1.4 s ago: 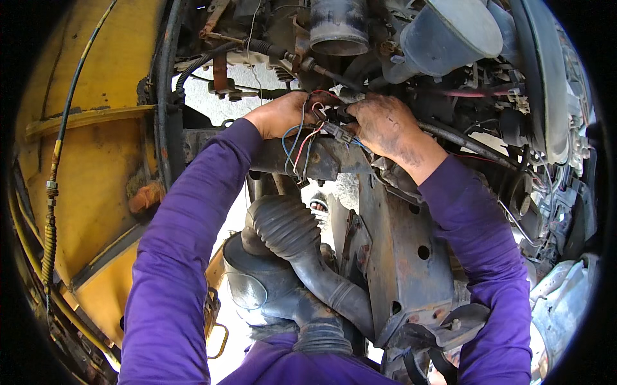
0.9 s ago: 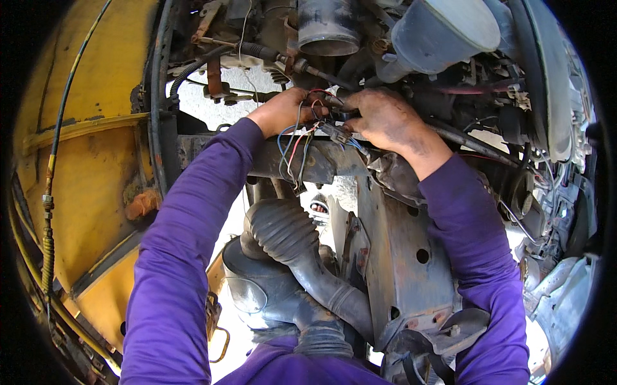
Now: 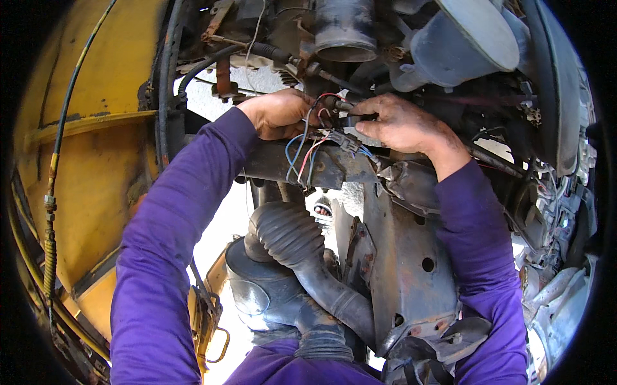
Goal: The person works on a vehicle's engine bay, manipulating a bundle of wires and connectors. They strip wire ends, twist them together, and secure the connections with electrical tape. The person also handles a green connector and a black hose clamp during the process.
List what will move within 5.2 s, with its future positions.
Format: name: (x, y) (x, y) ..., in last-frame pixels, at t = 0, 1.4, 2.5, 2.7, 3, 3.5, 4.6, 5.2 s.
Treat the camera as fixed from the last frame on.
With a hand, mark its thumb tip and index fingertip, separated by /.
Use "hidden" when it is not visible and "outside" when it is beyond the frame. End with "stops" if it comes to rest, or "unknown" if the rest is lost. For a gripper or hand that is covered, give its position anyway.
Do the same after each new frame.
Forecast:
multicolored wire bundle with green connector: (308, 150) (294, 168) (297, 167) (290, 178) (281, 186) (257, 144) (267, 131) (272, 158)
left hand: (324, 119)/(331, 117) (290, 153)/(304, 146) (264, 193)/(252, 179) (289, 232)/(271, 226) (280, 231)/(266, 224) (232, 170)/(221, 158) (287, 156)/(289, 151) (303, 182)/(292, 152)
right hand: (358, 129)/(354, 119) (332, 160)/(334, 139) (314, 165)/(330, 155) (312, 172)/(328, 159) (315, 176)/(331, 161) (313, 151)/(329, 147) (324, 145)/(331, 138) (321, 144)/(329, 135)

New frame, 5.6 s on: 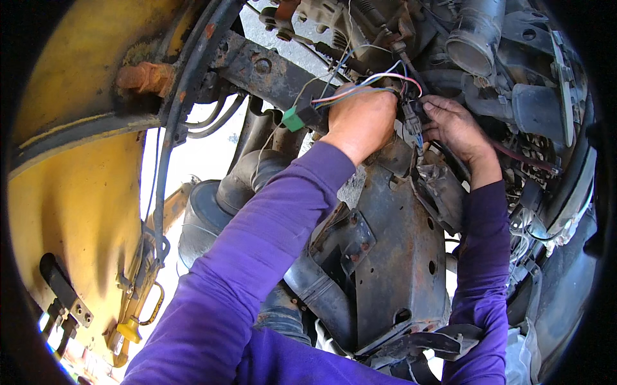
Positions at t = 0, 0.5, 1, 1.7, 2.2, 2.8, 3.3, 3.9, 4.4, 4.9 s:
multicolored wire bundle with green connector: (355, 90) (363, 102) (393, 106) (406, 108) (410, 104) (407, 104) (416, 102) (429, 106) (429, 101) (446, 108)
roll of black electrical tape: hidden hidden (435, 102) (446, 100) (442, 94) (445, 97) (451, 94) (462, 111) (466, 107) (478, 117)
left hand: (386, 114)/(378, 111) (389, 129)/(393, 101) (422, 78)/(412, 73) (411, 84)/(407, 83) (422, 78)/(423, 81) (421, 91)/(418, 87) (435, 96)/(427, 94) (440, 101)/(447, 102) (440, 99)/(437, 95) (445, 97)/(445, 97)
right hand: (423, 102)/(415, 101) (425, 96)/(416, 96) (445, 97)/(435, 100) (456, 93)/(442, 101) (454, 92)/(439, 98) (454, 90)/(438, 94) (452, 98)/(444, 108) (465, 103)/(456, 112) (470, 87)/(453, 97) (481, 100)/(467, 118)

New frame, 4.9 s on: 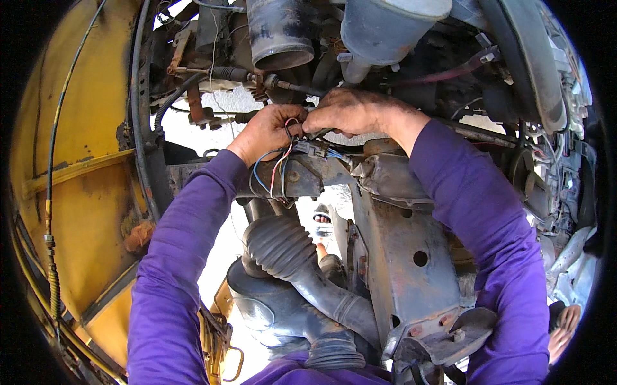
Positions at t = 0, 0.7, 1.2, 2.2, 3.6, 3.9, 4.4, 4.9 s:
multicolored wire bundle with green connector: (282, 159) (269, 156) (259, 175) (291, 143) (272, 144) (280, 144) (284, 153) (272, 169)
roll of black electrical tape: (323, 132) (337, 122) (327, 135) hidden hidden hidden hidden hidden
left hand: (302, 127)/(309, 122) (275, 135)/(292, 127) (222, 140)/(217, 145) (289, 159)/(281, 108) (281, 158)/(269, 149) (292, 157)/(277, 157) (281, 140)/(282, 151) (278, 193)/(262, 153)
right hand: (301, 122)/(319, 139) (314, 109)/(332, 119) (305, 130)/(316, 131) (326, 135)/(337, 132) (295, 158)/(292, 127) (303, 156)/(295, 134) (307, 159)/(299, 129) (305, 170)/(295, 138)

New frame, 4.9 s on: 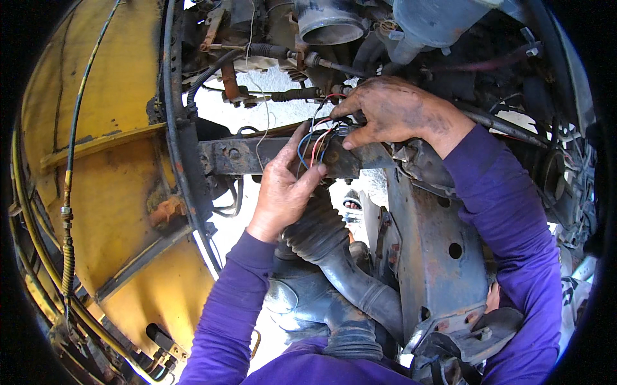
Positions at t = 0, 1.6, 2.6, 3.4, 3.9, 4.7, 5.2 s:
multicolored wire bundle with green connector: (316, 144) (312, 136) (299, 128) (319, 111) (326, 109) (328, 106) (300, 129)
left hand: (323, 169)/(307, 128) (319, 102)/(317, 112) (343, 99)/(336, 89) (312, 118)/(307, 97) (323, 123)/(313, 104) (324, 116)/(314, 107) (323, 116)/(324, 114)
right hand: (351, 147)/(340, 115) (383, 114)/(384, 111) (347, 127)/(359, 107) (342, 126)/(342, 101) (361, 110)/(361, 108) (360, 114)/(363, 101) (345, 118)/(343, 99)

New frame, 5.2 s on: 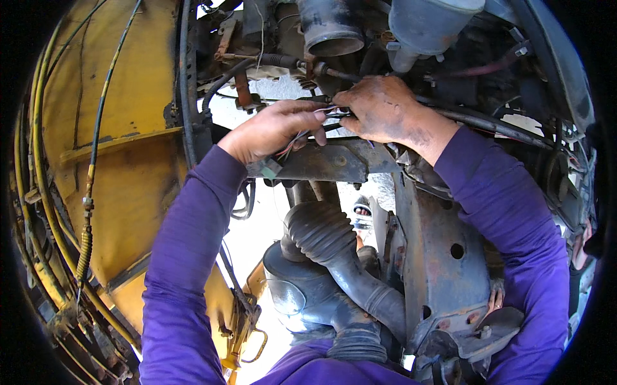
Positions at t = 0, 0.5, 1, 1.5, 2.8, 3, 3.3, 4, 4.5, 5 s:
multicolored wire bundle with green connector: (307, 133) (310, 122) (320, 118) (325, 112) (331, 118) (331, 118) (332, 117) (331, 122) (338, 117) (351, 115)
left hand: (326, 121)/(328, 120) (309, 123)/(310, 122) (315, 121)/(318, 127) (323, 112)/(321, 117) (332, 106)/(335, 111) (334, 112)/(338, 111) (331, 115)/(335, 106) (327, 124)/(332, 114) (336, 123)/(331, 113) (339, 118)/(335, 113)
right hand: (347, 123)/(346, 106) (338, 128)/(329, 100) (344, 119)/(345, 107) (344, 115)/(349, 104) (340, 112)/(345, 110) (339, 114)/(348, 107) (338, 116)/(345, 97) (340, 124)/(351, 116) (346, 121)/(355, 113) (359, 102)/(365, 110)

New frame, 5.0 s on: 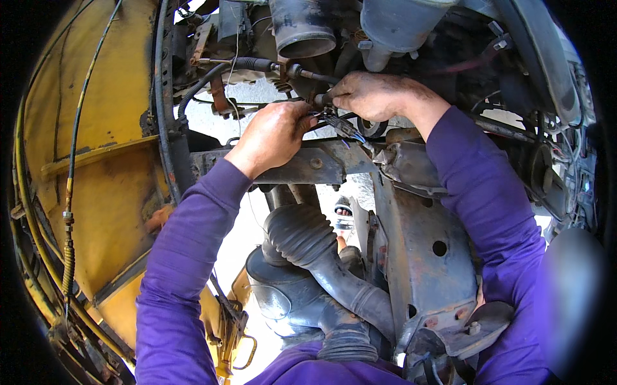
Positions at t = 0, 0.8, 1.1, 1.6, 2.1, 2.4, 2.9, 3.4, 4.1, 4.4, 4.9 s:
multicolored wire bundle with green connector: (324, 117) (318, 126) (317, 123) (302, 135) (307, 134) (305, 135) (298, 139) (264, 158) (278, 172) (269, 190) (265, 197)
roll of black electrical tape: (372, 126) (372, 126) (372, 126) (372, 126) (372, 126) (395, 124) (370, 150) (281, 175) (284, 177) (272, 187) (266, 202)
left hand: (311, 121)/(308, 116) (310, 133)/(302, 128) (313, 131)/(305, 128) (316, 123)/(310, 142) (313, 125)/(313, 141) (308, 127)/(306, 140) (299, 132)/(299, 144) (292, 134)/(292, 140) (297, 139)/(304, 147) (291, 142)/(300, 150) (288, 152)/(289, 156)
right hand: (332, 104)/(338, 112) (324, 124)/(330, 123) (324, 122)/(328, 123) (319, 127)/(328, 129) (319, 108)/(329, 111) (369, 94)/(375, 104) (381, 179)/(378, 133) (292, 195)/(293, 183) (307, 182)/(310, 167) (301, 184)/(303, 170) (301, 187)/(295, 172)

